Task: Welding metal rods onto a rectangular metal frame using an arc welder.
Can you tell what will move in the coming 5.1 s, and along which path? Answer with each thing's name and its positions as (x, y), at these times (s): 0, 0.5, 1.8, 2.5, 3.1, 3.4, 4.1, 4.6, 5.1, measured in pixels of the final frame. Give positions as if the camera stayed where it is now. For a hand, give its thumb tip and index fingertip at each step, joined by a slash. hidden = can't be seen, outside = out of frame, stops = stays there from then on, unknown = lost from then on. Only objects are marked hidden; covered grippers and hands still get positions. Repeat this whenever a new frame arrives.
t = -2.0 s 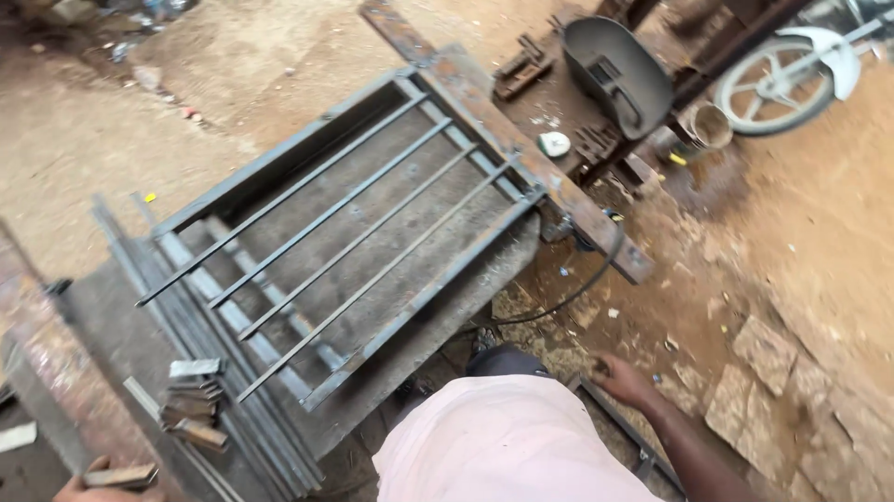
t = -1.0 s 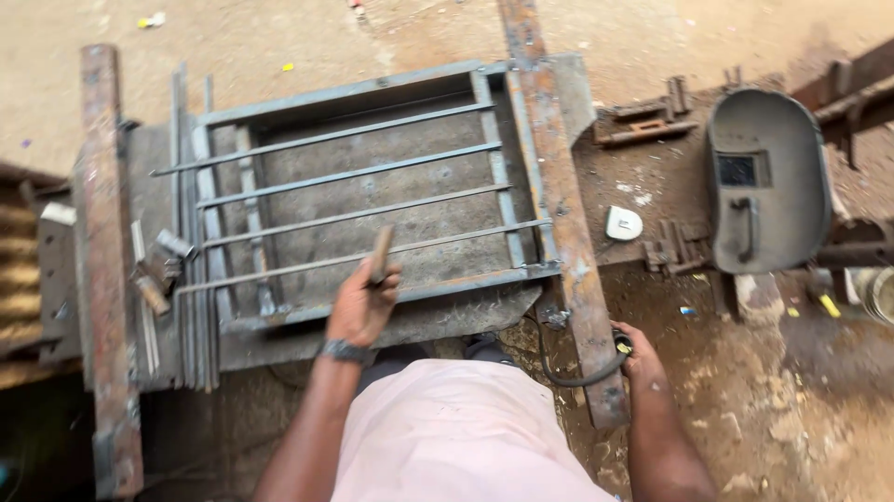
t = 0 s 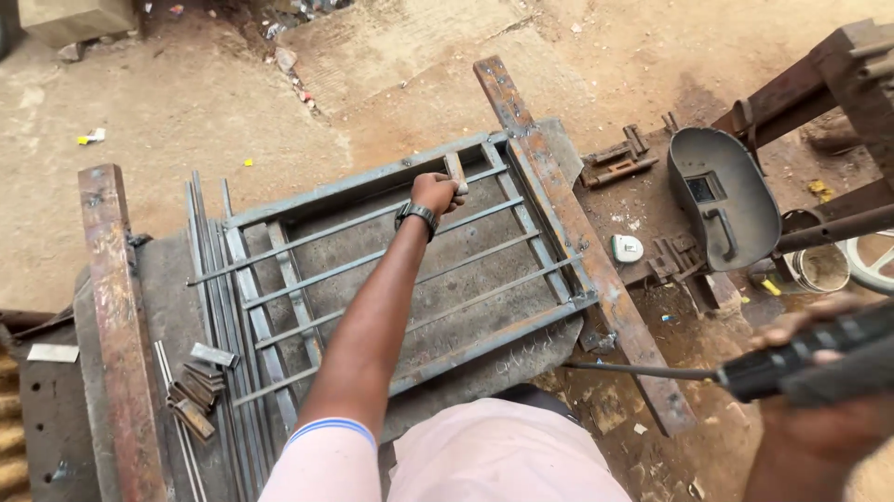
blue and black electrode holder: (831, 357) (787, 175) (556, 186) (547, 186) (537, 188) stops
small bent metal strip: (455, 173) (485, 170) (492, 166) stops
left hand: (456, 181)/(459, 183) (480, 169)/(483, 178) (492, 170)/(490, 172) stops
right hand: (831, 348)/(849, 317) (759, 198)/(776, 161) (538, 219)/(566, 185) (530, 226)/(563, 187) (518, 226)/(552, 185) (517, 229)/(552, 186) (524, 227)/(548, 187) stops

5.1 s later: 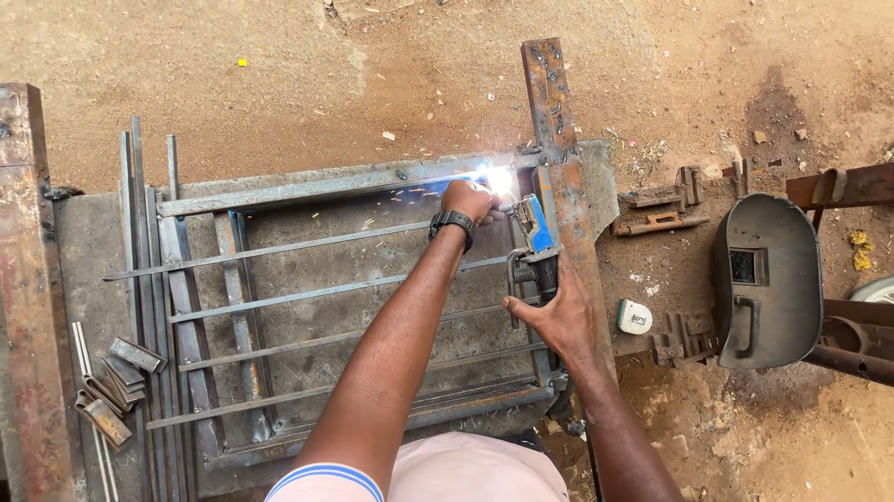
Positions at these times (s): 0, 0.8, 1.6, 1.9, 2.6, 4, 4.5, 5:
blue and black electrode holder: (539, 251) (576, 266) (590, 335) (572, 353) (703, 472) (632, 324) (586, 291) (571, 291)
small gray bent metal strip: (134, 353) (134, 353) (134, 353) (157, 349) (336, 317) (524, 230) stops
left hand: (497, 199)/(493, 199) (494, 196)/(492, 198) (254, 346)/(238, 343) (131, 350)/(122, 327) (328, 318)/(337, 299) (520, 236)/(508, 220) (521, 235)/(514, 227) (523, 239)/(515, 231)
right hand: (505, 304)/(551, 253) (531, 307)/(577, 272) (554, 373)/(577, 335) (534, 400)/(564, 367) (642, 495)/(686, 447) (585, 370)/(621, 333) (543, 342)/(607, 297) (534, 341)/(580, 297)

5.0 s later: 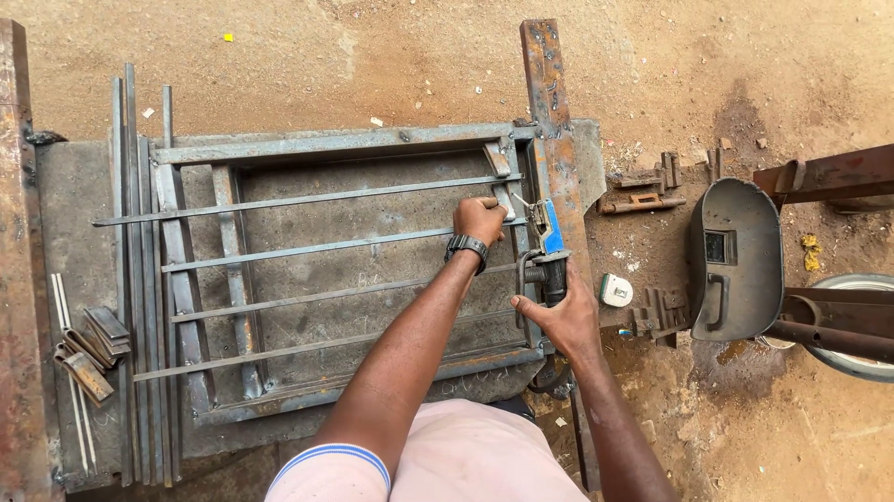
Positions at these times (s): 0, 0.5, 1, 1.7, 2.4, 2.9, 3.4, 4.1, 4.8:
blue and black electrode holder: (549, 254) (546, 254) (543, 259) (541, 260) (569, 259) (572, 301) (567, 334) (612, 374) (627, 350)
small gray bent metal strip: (503, 202) (502, 204) (503, 204) (504, 203) (505, 195) (517, 191) stops
small rusty bent metal strip: (87, 376) (87, 376) (87, 376) (87, 376) (87, 376) (87, 376) (89, 358) (276, 291) (523, 238)
left hand: (503, 209)/(495, 203) (503, 209)/(495, 203) (503, 209)/(498, 205) (510, 207)/(495, 216) (507, 202)/(496, 193) (488, 218)/(474, 194) (102, 360)/(67, 372) (263, 268)/(271, 273) (517, 243)/(519, 249)
right hand: (513, 301)/(557, 262) (510, 303)/(551, 264) (509, 308)/(555, 263) (509, 310)/(552, 271) (525, 299)/(580, 263) (530, 334)/(582, 298) (513, 357)/(540, 321) (558, 400)/(600, 377) (575, 386)/(620, 354)

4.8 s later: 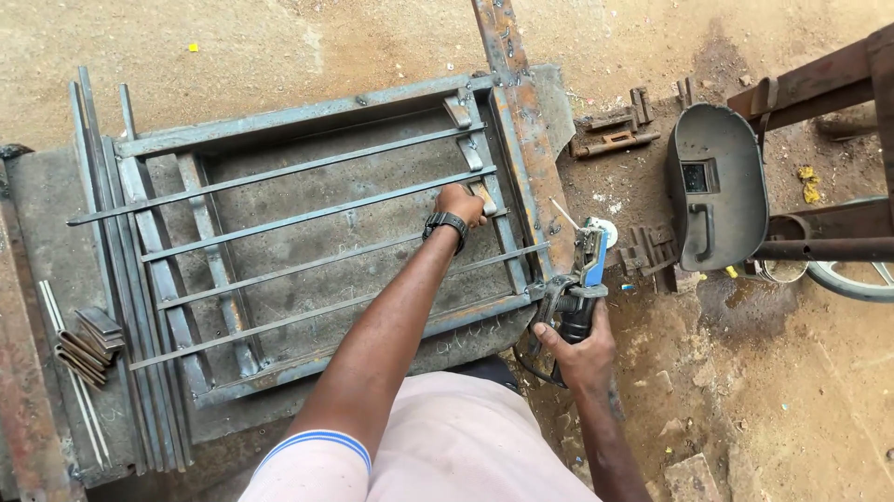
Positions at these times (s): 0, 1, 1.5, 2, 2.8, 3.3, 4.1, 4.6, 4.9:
blue and black electrode holder: (584, 286) (543, 255) (524, 249) (524, 251) (520, 253) (556, 254) (554, 296) (555, 293) (585, 288)
small rusty bent metal strip: (482, 198) (485, 199) (487, 199) (486, 198) (486, 199) (485, 198) (499, 182) stops
small rusty bent metal strip: hidden hidden hidden hidden hidden hidden hidden (91, 368) (37, 383)
left hand: (476, 203)/(479, 210) (483, 209)/(477, 201) (486, 207)/(480, 201) (488, 206)/(485, 203) (488, 210)/(485, 210) (482, 207)/(479, 201) (235, 300)/(234, 312) (115, 371)/(104, 376) (58, 391)/(58, 381)
right hand: (535, 326)/(580, 292) (509, 303)/(572, 259) (494, 297)/(536, 253) (495, 301)/(533, 261) (494, 303)/(543, 254) (514, 297)/(564, 258) (513, 329)/(540, 296) (523, 325)/(547, 286) (541, 324)/(568, 286)

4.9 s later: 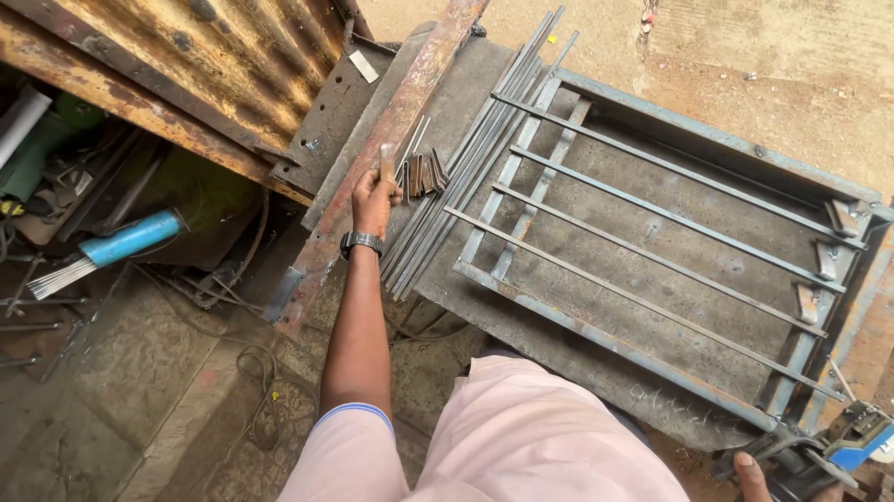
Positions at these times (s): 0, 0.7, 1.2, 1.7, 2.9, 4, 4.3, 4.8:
blue and black electrode holder: (824, 457) outside outside outside (808, 433) (796, 434) (829, 453) (850, 499)
small rusty bent metal strip: (387, 165) (721, 343) (760, 346) (767, 355) (776, 357) (777, 355) (773, 350) (782, 357)
left hand: (392, 179)/(392, 173) (728, 333)/(718, 323) (749, 346)/(746, 346) (754, 357)/(754, 355) (769, 359)/(764, 353) (774, 361)/(762, 355) (766, 357)/(758, 353) (745, 347)/(734, 335)
right hand: (738, 447)/(799, 441) outside outside outside (746, 456)/(811, 449) (734, 456)/(827, 449) (757, 462)/(850, 464) (779, 490)/(854, 497)

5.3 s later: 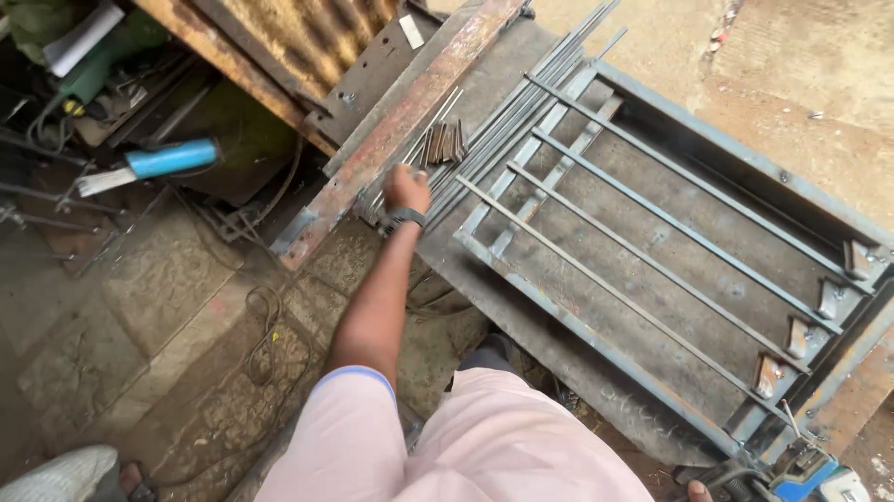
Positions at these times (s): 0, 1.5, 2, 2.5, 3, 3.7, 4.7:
blue and black electrode holder: (775, 484) outside outside outside outside outside (736, 500)
small bent metal strip: (416, 167) (710, 390) (716, 398) (718, 403) (726, 405) (731, 407) (740, 416)
left hand: (428, 175)/(414, 169) (713, 390)/(696, 371) (731, 392)/(710, 380) (722, 408)/(713, 383) (723, 411)/(715, 391) (721, 415)/(717, 392) (731, 426)/(719, 392)
right hand: (692, 472)/(730, 441) outside outside outside outside outside outside

